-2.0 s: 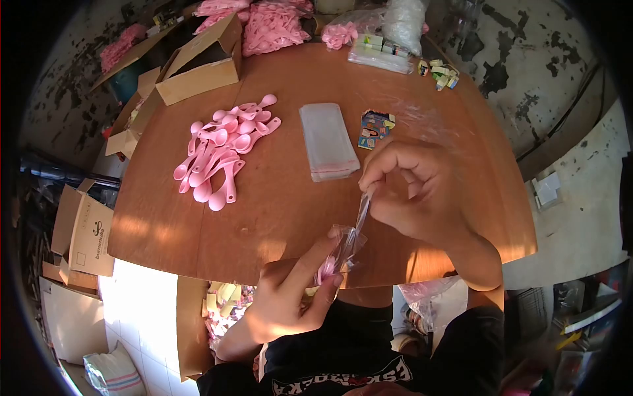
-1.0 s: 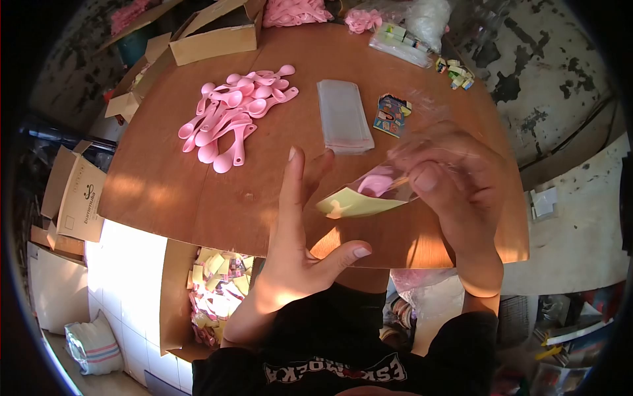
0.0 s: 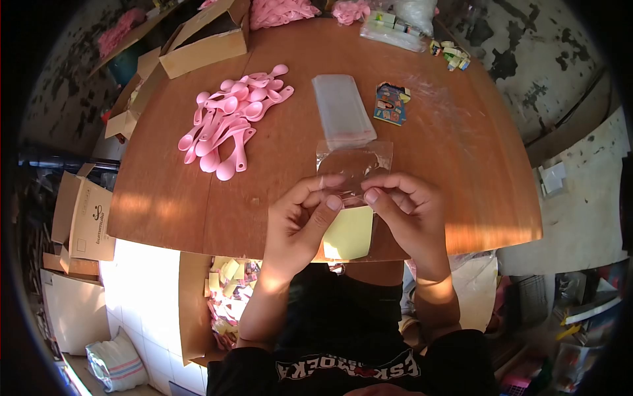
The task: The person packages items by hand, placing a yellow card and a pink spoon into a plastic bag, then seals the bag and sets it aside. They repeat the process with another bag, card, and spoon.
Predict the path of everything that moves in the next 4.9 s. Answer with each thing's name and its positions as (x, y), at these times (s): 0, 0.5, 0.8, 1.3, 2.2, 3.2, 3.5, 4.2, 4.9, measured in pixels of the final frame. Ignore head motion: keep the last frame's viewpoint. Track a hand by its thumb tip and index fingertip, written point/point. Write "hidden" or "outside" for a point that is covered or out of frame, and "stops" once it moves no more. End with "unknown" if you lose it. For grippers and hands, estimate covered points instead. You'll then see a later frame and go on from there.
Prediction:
clear bag packed with yellow card and pink spoon: (349, 213) (355, 226) (355, 230) (353, 233) (311, 303) hidden hidden hidden hidden
clear plastic bag: hidden hidden hidden hidden hidden (346, 106) (346, 106) (330, 139) (309, 156)
left hand: (338, 204)/(340, 177) (340, 213)/(349, 189) (333, 209)/(344, 188) (329, 203)/(343, 194) (302, 312)/(308, 298) (325, 181)/(333, 166) (314, 140)/(327, 121) (318, 137)/(320, 127) (318, 131)/(322, 139)
right hand: (369, 196)/(363, 185) (377, 203)/(371, 189) (380, 199)/(374, 189) (384, 203)/(375, 203) (402, 286)/(398, 270) (350, 166)/(349, 131) (352, 160)/(353, 125) (376, 134)/(377, 106) (416, 105)/(410, 98)

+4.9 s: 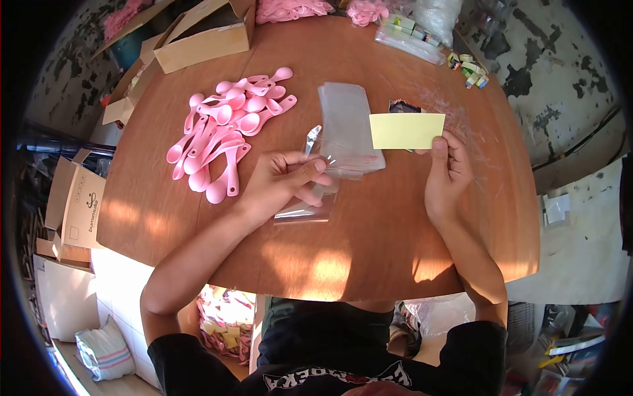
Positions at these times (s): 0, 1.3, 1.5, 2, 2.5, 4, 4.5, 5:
clear plastic bag: (309, 188) (322, 219) (320, 220) (316, 221) (335, 207) (343, 204) (346, 207) (350, 215)
yellow card with printed front: (407, 132) (316, 225) (314, 228) (309, 228) (328, 217) (336, 212) (337, 217) (336, 226)
pink plastic spoon: (267, 114) (267, 114) (267, 114) (267, 114) (267, 114) (422, 118) (415, 165) (405, 178)
left hand: (321, 163)/(325, 169) (344, 207)/(349, 185) (347, 204)/(354, 175) (339, 196)/(348, 187) (347, 209)/(352, 188) (346, 205)/(351, 197) (353, 216)/(354, 204) (353, 226)/(359, 209)
right hand: (438, 141)/(431, 130) (350, 224)/(342, 206) (351, 218)/(342, 208) (353, 212)/(341, 198) (376, 181)/(364, 170) (456, 116)/(454, 105) (454, 154)/(455, 147) (445, 163)/(445, 156)

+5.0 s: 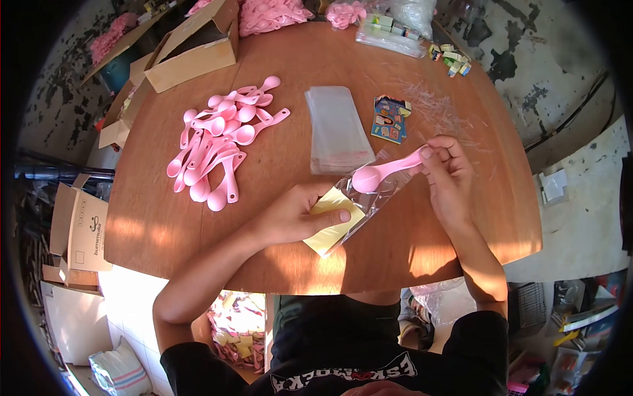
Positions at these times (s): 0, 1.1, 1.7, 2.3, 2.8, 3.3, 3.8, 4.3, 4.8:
clear plastic bag: (344, 208) (339, 221) (358, 246) (368, 281) (351, 295) (377, 297) (341, 251) (372, 241) (366, 233)
yellow card with printed front: (332, 221) (329, 242) (356, 277) (364, 292) (344, 318) (364, 324) (333, 279) (375, 262) (368, 255)
pink plastic spoon: (392, 167) (359, 189) (357, 232) (363, 281) (341, 299) (360, 306) (322, 262) (359, 243) (353, 230)
thin clear adhesive backing strip: hidden hidden hidden hidden hidden (388, 264) (455, 116) hidden hidden
left hand: (347, 217)/(352, 202) (339, 225)/(337, 189) (354, 255)/(338, 208) (363, 293)/(334, 222) (336, 267)/(338, 234) (351, 284)/(365, 258) (306, 253)/(302, 212) (344, 246)/(308, 174) (360, 236)/(360, 200)
right hand: (428, 149)/(428, 142) (384, 147)/(383, 133) (374, 187)/(365, 177) (397, 273)/(391, 260) (361, 254)/(355, 245) (420, 232)/(424, 235) (459, 115)/(460, 105) (398, 215)/(392, 197) (391, 207)/(380, 194)

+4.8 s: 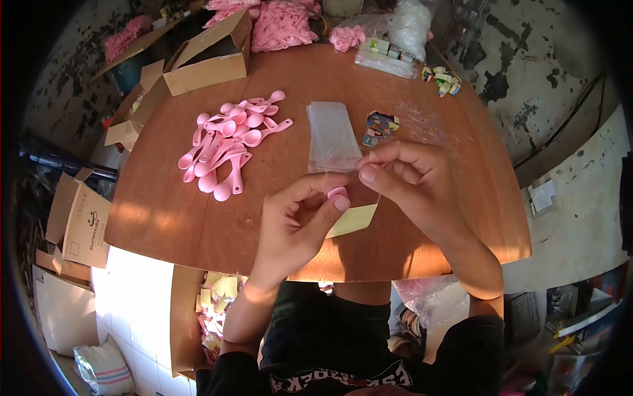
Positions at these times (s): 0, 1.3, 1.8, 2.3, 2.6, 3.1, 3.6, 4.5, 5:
clear plastic bag: (348, 201) (353, 240) (346, 243) (332, 265) (328, 262) (242, 296) hidden hidden hidden
yellow card with printed front: (350, 220) (353, 251) (345, 252) (331, 273) (328, 272) (240, 299) hidden hidden hidden
pink plastic spoon: (337, 196) (343, 220) (335, 223) (323, 252) (319, 247) hidden hidden hidden hidden
left hand: (344, 206)/(345, 178) (327, 211)/(341, 198) (316, 215)/(332, 210) (298, 260)/(316, 250) (320, 264)/(318, 249) (244, 307)/(244, 292) (305, 334)/(318, 318) (301, 163)/(309, 152) (296, 180)/(317, 157)
right hand: (366, 175)/(358, 167) (380, 209)/(372, 203) (374, 217)/(367, 216) (375, 250)/(357, 248) (339, 263)/(345, 243) (417, 304)/(410, 269) (344, 162)/(344, 156) (341, 152)/(342, 153) (341, 150)/(342, 150)

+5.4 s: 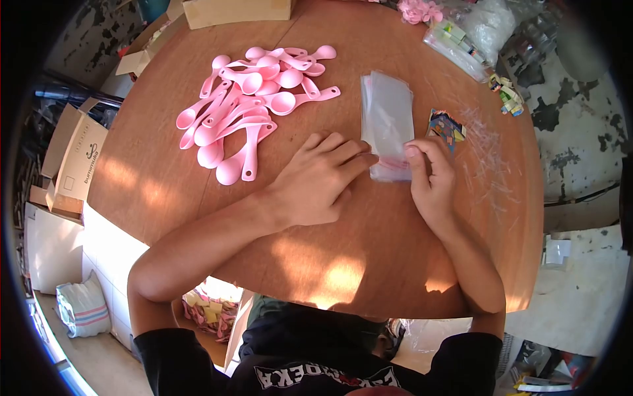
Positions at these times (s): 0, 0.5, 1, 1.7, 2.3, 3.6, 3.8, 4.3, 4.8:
clear plastic bag: (388, 125) (386, 140) (372, 170) (362, 167) (370, 195) (424, 274) (393, 281) (330, 290) (303, 272)
yellow card with printed front: (445, 130) (445, 130) (441, 136) (480, 140) (423, 154) (392, 223) (368, 248) (316, 297) (313, 291)
left hand: (338, 187)/(372, 163) (349, 167)/(367, 133) (353, 157)/(360, 146) (363, 157)/(369, 152) (370, 192)/(377, 188) (429, 248)/(440, 206) (448, 271)/(467, 239) (334, 299)/(327, 263) (309, 285)/(305, 248)
right hand: (409, 152)/(408, 151) (387, 180)/(392, 179) (443, 153)/(445, 142) (516, 166)/(514, 157) (473, 153)/(472, 145) (448, 278)/(442, 256) (431, 269)/(426, 250) (480, 223)/(467, 205) (337, 107)/(335, 101)

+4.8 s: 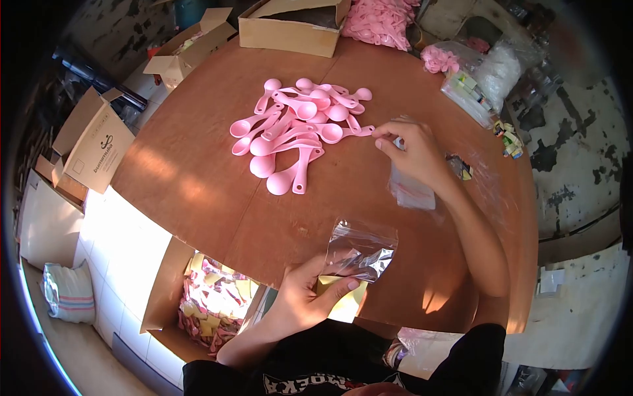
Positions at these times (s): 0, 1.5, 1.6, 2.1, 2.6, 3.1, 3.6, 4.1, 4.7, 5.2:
clear plastic bag: (356, 265) (398, 281) (407, 284) (407, 301) (406, 291) (467, 296) (456, 316) (450, 322) (460, 323) (444, 277)
yellow card with printed front: (342, 298) (384, 309) (391, 314) (396, 323) (399, 316) (458, 307) (436, 343) (424, 343) (444, 352) (432, 300)
pink plastic spoon: (348, 132) (477, 247) (475, 249) (446, 263) (420, 275) (453, 293) (441, 318) (438, 325) (434, 329) (433, 280)
left hand: (350, 284)/(350, 252) (398, 295)/(399, 260) (403, 302)/(408, 268) (414, 313)/(414, 270) (414, 303)/(416, 267) (430, 323)/(431, 258) (463, 300)/(471, 273) (443, 316)/(462, 295) (437, 320)/(453, 291) (433, 274)/(441, 247)
right hand: (380, 143)/(378, 138) (525, 233)/(518, 224) (520, 236)/(513, 226) (486, 252)/(481, 241) (457, 265)/(462, 248) (508, 275)/(526, 251) (485, 286)/(494, 255) (471, 308)/(483, 297) (578, 208)/(570, 207) (460, 279)/(461, 248)

